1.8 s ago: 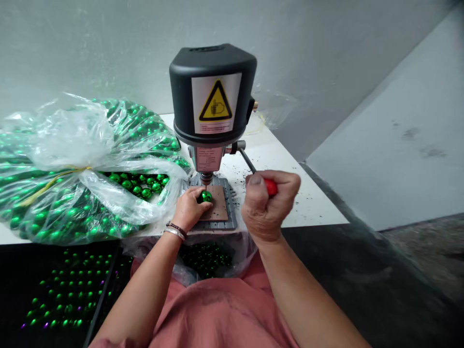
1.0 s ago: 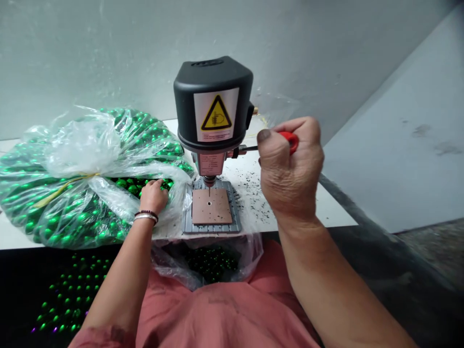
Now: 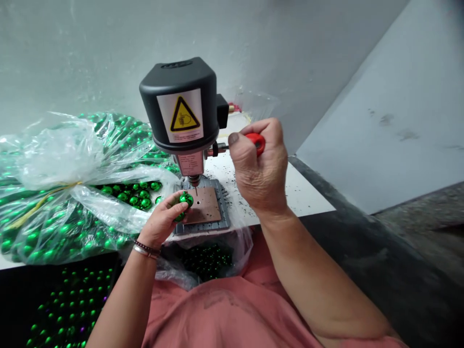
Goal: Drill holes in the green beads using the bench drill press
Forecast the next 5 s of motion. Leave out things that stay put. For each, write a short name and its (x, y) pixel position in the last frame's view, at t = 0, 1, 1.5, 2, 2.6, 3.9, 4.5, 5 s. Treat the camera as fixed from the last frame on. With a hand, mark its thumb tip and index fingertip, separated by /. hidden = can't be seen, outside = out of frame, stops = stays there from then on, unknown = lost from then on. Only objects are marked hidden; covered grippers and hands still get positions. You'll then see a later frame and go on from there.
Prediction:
drill press lever with red knob: (254, 144) (253, 145) (255, 145) (254, 142) (240, 83) (251, 172) (245, 188) (254, 137)
shiny green bead: (186, 200) (189, 199) (195, 196) (194, 197) (194, 199) (197, 200) (197, 201) (198, 212)
left hand: (188, 203)/(188, 194) (192, 202)/(191, 194) (197, 200)/(196, 195) unknown
right hand: (232, 133)/(241, 140) (233, 135)/(239, 140) (235, 135)/(238, 139) (240, 128)/(240, 138) (222, 73)/(240, 92) (234, 165)/(241, 166) (232, 182)/(236, 178) (236, 123)/(242, 135)

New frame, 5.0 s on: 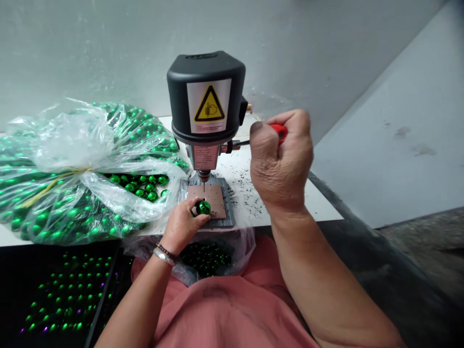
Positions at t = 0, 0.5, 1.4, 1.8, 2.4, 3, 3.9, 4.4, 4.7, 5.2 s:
drill press lever with red knob: (277, 133) (276, 137) (276, 141) (278, 98) (276, 152) (264, 178) (276, 113) (277, 122) (275, 127) (274, 133)
shiny green bead: hidden hidden (198, 196) (200, 195) (204, 196) (205, 196) (202, 246) hidden hidden hidden
shiny green bead: hidden hidden hidden hidden hidden hidden hidden (169, 194) (151, 180) (192, 195)
right hand: (261, 118)/(264, 132) (259, 125)/(264, 135) (260, 129)/(266, 136) (257, 86)/(276, 105) (258, 141)/(265, 149) (248, 171)/(253, 167) (257, 102)/(264, 117) (257, 111)/(264, 122) (257, 113)/(265, 126) (257, 119)/(263, 130)

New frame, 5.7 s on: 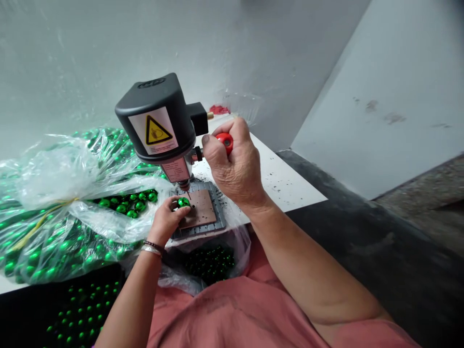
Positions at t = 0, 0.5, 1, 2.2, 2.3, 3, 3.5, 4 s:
drill press lever with red knob: (223, 144) (224, 145) (226, 155) (223, 130) (223, 131) (210, 96) (212, 97) (215, 104)
shiny green bead: (183, 204) (190, 203) (193, 204) (198, 239) (202, 263) hidden hidden hidden
shiny green bead: hidden hidden hidden (180, 235) (175, 225) (186, 203) (191, 203) (193, 204)
left hand: (190, 207)/(185, 200) (194, 209)/(189, 199) (195, 210)/(191, 200) (192, 239)/(189, 216) (185, 233)/(184, 212) (192, 206)/(188, 200) (195, 208)/(189, 198) (197, 210)/(192, 198)
right hand: (206, 135)/(215, 142) (208, 136)/(215, 143) (210, 149)/(218, 152) (205, 123)/(216, 135) (207, 123)/(217, 135) (199, 89)/(212, 106) (199, 86)/(212, 105) (198, 95)/(214, 111)

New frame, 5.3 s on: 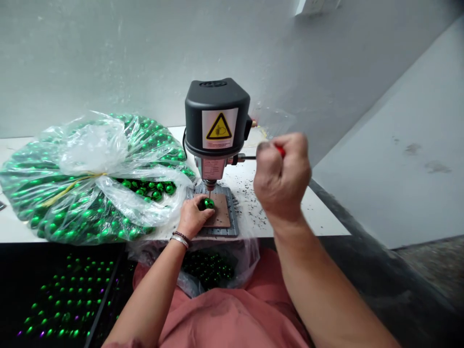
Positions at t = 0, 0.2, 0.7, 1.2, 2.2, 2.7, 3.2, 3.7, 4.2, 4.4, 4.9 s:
drill press lever with red knob: (278, 152) (277, 134) (278, 139) (279, 143) (279, 149) (278, 151) (280, 152) (274, 175) (267, 191) (265, 194) (278, 139)
shiny green bead: (208, 204) (209, 223) hidden hidden hidden hidden hidden hidden hidden hidden hidden
shiny green bead: hidden hidden hidden (162, 186) (203, 202) (206, 203) (209, 204) (209, 205) (210, 205) (210, 204) (206, 206)
left hand: (211, 211)/(210, 201) (211, 227)/(208, 211) (172, 192)/(164, 181) (173, 185)/(169, 183) (206, 208)/(204, 197) (208, 209)/(205, 196) (210, 209)/(207, 199) (211, 210)/(209, 199) (211, 210)/(208, 199) (211, 210)/(209, 199) (210, 214)/(209, 206)
right hand: (263, 150)/(265, 158) (264, 121)/(267, 136) (264, 129)/(265, 138) (264, 132)/(267, 142) (269, 137)/(267, 147) (265, 140)/(268, 149) (267, 140)/(267, 149) (259, 166)/(265, 172) (254, 183)/(256, 183) (250, 189)/(254, 187) (263, 133)/(266, 145)

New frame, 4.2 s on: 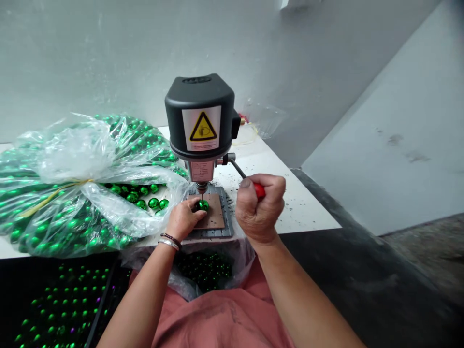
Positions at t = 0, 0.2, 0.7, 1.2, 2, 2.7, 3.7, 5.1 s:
drill press lever with red knob: (257, 191) (256, 195) (265, 138) (266, 143) (266, 151) (266, 153) (258, 190) (268, 141)
shiny green bead: hidden hidden hidden (184, 212) (194, 204) (199, 205) (203, 206) hidden
left hand: (204, 211)/(202, 200) (204, 212)/(202, 200) (203, 216)/(202, 207) (177, 195)/(186, 203) (198, 208)/(196, 201) (202, 210)/(199, 199) (205, 212)/(205, 198) (168, 198)/(166, 189)
right hand: (244, 184)/(246, 184) (241, 190)/(245, 187) (250, 132)/(254, 144) (247, 134)/(254, 144) (248, 141)/(254, 148) (246, 144)/(253, 151) (244, 182)/(248, 181) (248, 129)/(254, 140)

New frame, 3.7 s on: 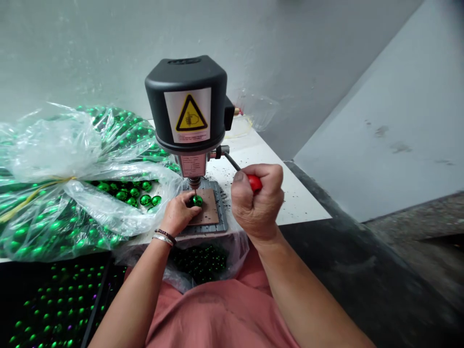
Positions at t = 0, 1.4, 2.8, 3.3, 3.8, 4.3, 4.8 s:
drill press lever with red knob: (252, 184) (263, 129) (263, 139) (264, 141) (263, 156) (256, 176) (252, 186)
shiny green bead: hidden (155, 190) (188, 200) (193, 200) stops
left hand: (199, 207)/(199, 193) (160, 194)/(158, 185) (192, 204)/(184, 196) (195, 205)/(191, 194) (200, 207)/(197, 195) (200, 206)/(199, 196) (200, 206)/(198, 200)
right hand: (238, 175)/(242, 175) (241, 116)/(249, 128) (242, 128)/(247, 138) (245, 128)/(248, 139) (241, 147)/(249, 154) (240, 168)/(244, 170) (237, 178)/(241, 176)

